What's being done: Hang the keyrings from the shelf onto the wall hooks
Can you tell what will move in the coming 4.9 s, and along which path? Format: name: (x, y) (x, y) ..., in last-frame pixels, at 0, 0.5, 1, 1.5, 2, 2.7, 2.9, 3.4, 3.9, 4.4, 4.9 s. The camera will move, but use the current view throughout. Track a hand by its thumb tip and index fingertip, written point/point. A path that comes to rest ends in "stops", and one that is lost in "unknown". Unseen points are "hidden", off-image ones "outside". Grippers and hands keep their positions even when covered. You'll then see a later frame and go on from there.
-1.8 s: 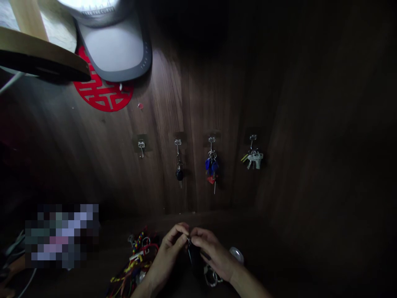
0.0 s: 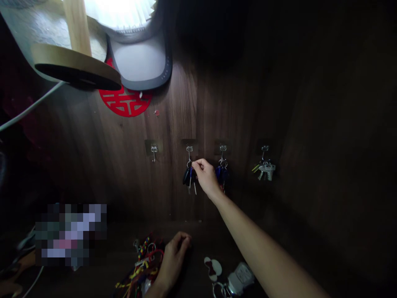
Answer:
keyring with grey-white tags: (228, 281) (228, 281) (228, 281) (227, 282) (219, 270) (218, 272) (217, 275) (219, 267) (212, 268) (198, 239) (189, 184)
left hand: (190, 237)/(191, 243) (191, 238)/(191, 244) (198, 250)/(202, 253) (212, 280)/(219, 272) (201, 259)/(198, 256) (205, 264)/(207, 268) (204, 255)/(204, 261) (203, 248)/(205, 251) (200, 247)/(200, 253) (186, 236)/(190, 241) (182, 233)/(185, 240)
right hand: (193, 162)/(192, 166) (199, 188)/(197, 185) (219, 233)/(217, 232) (230, 273)/(223, 266) (220, 279)/(216, 269) (216, 274)/(214, 273) (214, 261)/(213, 267) (216, 245)/(213, 251) (208, 251)/(204, 248) (204, 222)/(205, 229) (195, 167)/(195, 171)

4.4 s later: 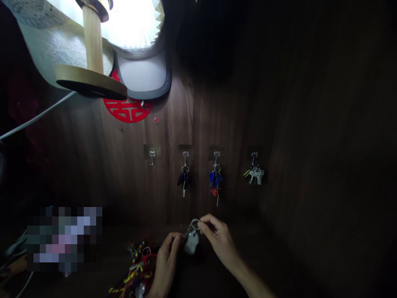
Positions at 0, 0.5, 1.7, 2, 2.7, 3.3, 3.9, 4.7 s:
keyring with grey-white tags: (192, 239) (185, 187) stops
small dark keyring: hidden hidden hidden hidden hidden (142, 256) (145, 247) (149, 236)
multicolored braided tassel keyring: (131, 270) (131, 270) (131, 270) (131, 270) (131, 270) (131, 270) (134, 292) (143, 278)
left hand: (181, 237)/(185, 242) (177, 234)/(180, 241) (177, 238)/(181, 241) (179, 245)/(181, 246) (138, 236)/(142, 229) outside/(164, 290) (156, 248)/(161, 244) (154, 239)/(144, 241)
right hand: (198, 222)/(199, 229) (191, 170)/(191, 175) (201, 250)/(199, 252) (210, 268)/(203, 268) (208, 268)/(204, 270) (205, 267)/(203, 269) (204, 266)/(203, 268) (207, 265)/(205, 268)

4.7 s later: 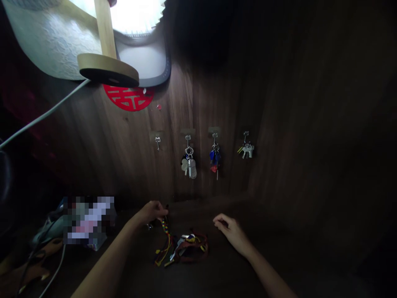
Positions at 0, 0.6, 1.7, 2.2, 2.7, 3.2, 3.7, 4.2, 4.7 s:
small dark keyring: (165, 209) (162, 185) (158, 154) stops
yellow cord keyring with blue fob: (194, 241) (194, 241) (194, 241) (194, 241) (194, 241) (194, 241) (186, 237) (199, 235) (209, 233)
key on red cord loop: hidden hidden hidden hidden hidden hidden hidden (179, 241) (196, 238)
multicolored braided tassel keyring: (166, 238) (166, 238) (166, 238) (166, 238) (166, 238) (163, 250) (159, 237) (152, 233) (148, 239)
key on reddish-brown strap: (202, 250) (202, 250) (202, 250) (202, 250) (202, 250) (202, 250) (195, 248) (211, 239) (219, 230)
left hand: (170, 211)/(161, 213) (162, 184)/(158, 184) (158, 161)/(159, 161) (163, 187)/(164, 184) (159, 222)/(163, 219) (175, 239)/(179, 235) (162, 222)/(164, 216) (153, 218)/(154, 210) (146, 226)/(155, 218)
right hand: (216, 222)/(213, 225) (216, 221)/(214, 225) (217, 220)/(215, 224) (217, 221)/(215, 224) (214, 222)/(214, 225) (213, 221)/(213, 224) (193, 244)/(185, 231) (210, 217)/(206, 220) (220, 216)/(217, 211)

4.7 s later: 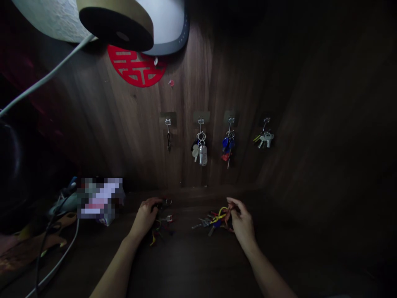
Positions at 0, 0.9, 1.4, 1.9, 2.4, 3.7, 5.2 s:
key on red carabiner: (167, 219) (184, 220) (195, 221) (199, 222) (174, 150) (169, 146) (169, 146)
multicolored braided tassel keyring: (157, 221) (156, 217) (156, 217) (156, 217) (156, 217) (156, 217) (164, 199)
left hand: (154, 208)/(163, 202) (175, 214)/(174, 218) (194, 218)/(192, 223) (198, 223)/(198, 230) (176, 151)/(177, 156) (167, 179)/(167, 181) (166, 196)/(167, 193)
right hand: (231, 205)/(227, 200) (231, 206)/(225, 203) (200, 223)/(198, 220) (207, 218)/(204, 222) (214, 213)/(210, 215) (212, 214)/(209, 218) (218, 210)/(215, 215)

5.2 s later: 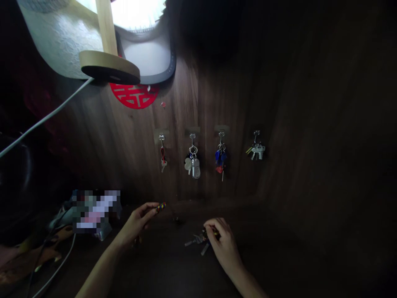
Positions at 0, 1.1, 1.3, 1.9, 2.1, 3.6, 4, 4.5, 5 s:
yellow cord keyring with blue fob: hidden (211, 237) (222, 228) (222, 220) (220, 222) (193, 227) (188, 215) (168, 186) (158, 163)
key on red cord loop: (195, 240) (205, 241) (207, 238) (176, 243) stops
multicolored braided tassel keyring: (155, 212) (140, 238) stops
key on reddish-brown strap: hidden (226, 234) (227, 231) (231, 223) (229, 226) stops
left hand: (156, 210)/(159, 206) (199, 251)/(204, 242) (193, 245)/(198, 248) (161, 241)/(164, 247) unknown
right hand: (207, 225)/(205, 231) (221, 234)/(221, 236) (225, 222)/(224, 223) (226, 215)/(225, 219) (225, 216)/(223, 220) (223, 215)/(223, 221) (222, 216)/(224, 226) stops

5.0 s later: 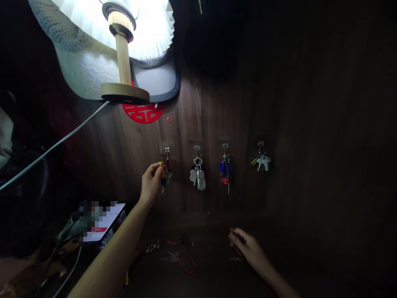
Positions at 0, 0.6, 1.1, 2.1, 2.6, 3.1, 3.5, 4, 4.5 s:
key on red cord loop: (182, 261) (182, 261) (182, 261) (182, 261) (182, 261) (184, 263) (176, 248) (171, 241) (167, 227)
key on reddish-brown strap: (237, 245) (238, 243) (237, 244) (231, 247) (229, 247) (227, 246) (217, 240) stops
left hand: (163, 165)/(164, 164) (169, 161)/(168, 160) (169, 173)/(165, 172) (167, 246)/(172, 243) (153, 242)/(159, 240) (178, 256)/(180, 260) (172, 243)/(175, 253) (169, 240)/(175, 248) (175, 245)/(177, 248)
right hand: (229, 232)/(232, 244) (229, 232)/(233, 244) (230, 232)/(233, 243) (227, 234)/(231, 246) (227, 234)/(231, 246) (229, 234)/(229, 229) (212, 246)/(208, 245) (174, 236)/(176, 242) (172, 208)/(174, 214)

